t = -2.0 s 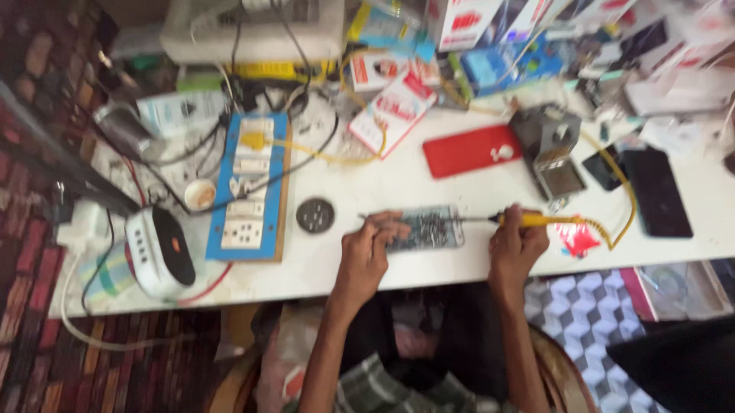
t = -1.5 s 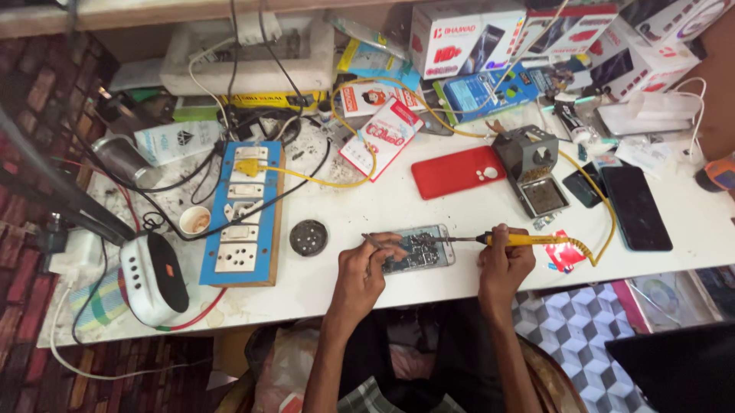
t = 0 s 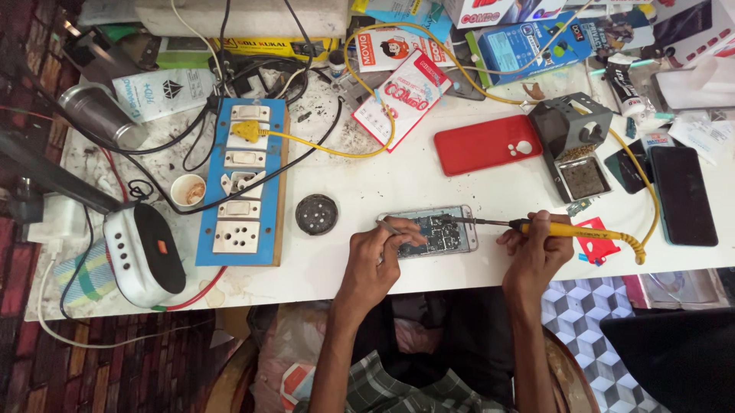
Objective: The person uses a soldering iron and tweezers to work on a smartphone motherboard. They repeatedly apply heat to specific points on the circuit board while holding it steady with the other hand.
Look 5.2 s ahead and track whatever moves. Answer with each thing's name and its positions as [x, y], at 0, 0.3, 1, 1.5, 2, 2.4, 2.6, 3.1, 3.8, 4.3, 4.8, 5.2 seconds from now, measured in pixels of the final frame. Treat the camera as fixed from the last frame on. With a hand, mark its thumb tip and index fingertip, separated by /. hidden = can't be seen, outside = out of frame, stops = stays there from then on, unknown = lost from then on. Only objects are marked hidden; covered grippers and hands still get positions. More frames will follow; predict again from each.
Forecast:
yellow soldering iron: [535, 227] [535, 225] [539, 225] [539, 226] [538, 225] [544, 228] [544, 230] [545, 233] [544, 243] stops
right hand: [545, 212]/[531, 222] [544, 212]/[530, 222] [545, 210]/[532, 218] [547, 209]/[532, 219] [546, 209]/[530, 221] [553, 212]/[539, 224] [553, 214]/[540, 225] [552, 216]/[540, 228] [555, 227]/[542, 234] [554, 226]/[541, 233] [550, 224]/[536, 231] [557, 226]/[542, 233]

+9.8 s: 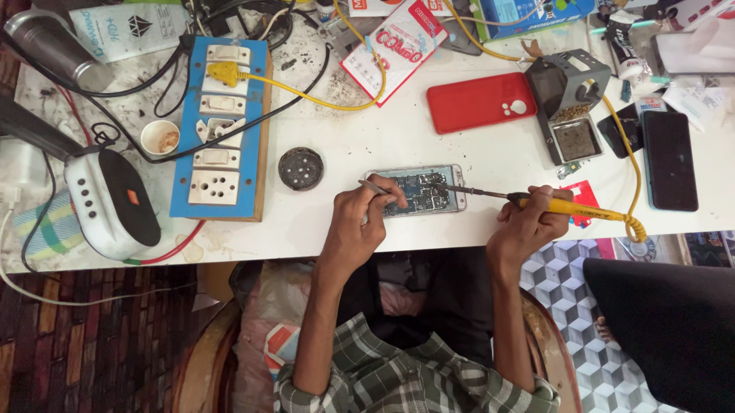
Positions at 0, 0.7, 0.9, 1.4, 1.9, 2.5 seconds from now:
right hand: [549, 186]/[531, 194] [539, 181]/[524, 194] [540, 181]/[526, 195] [539, 179]/[524, 192] [540, 180]/[525, 194] [537, 175]/[522, 187]

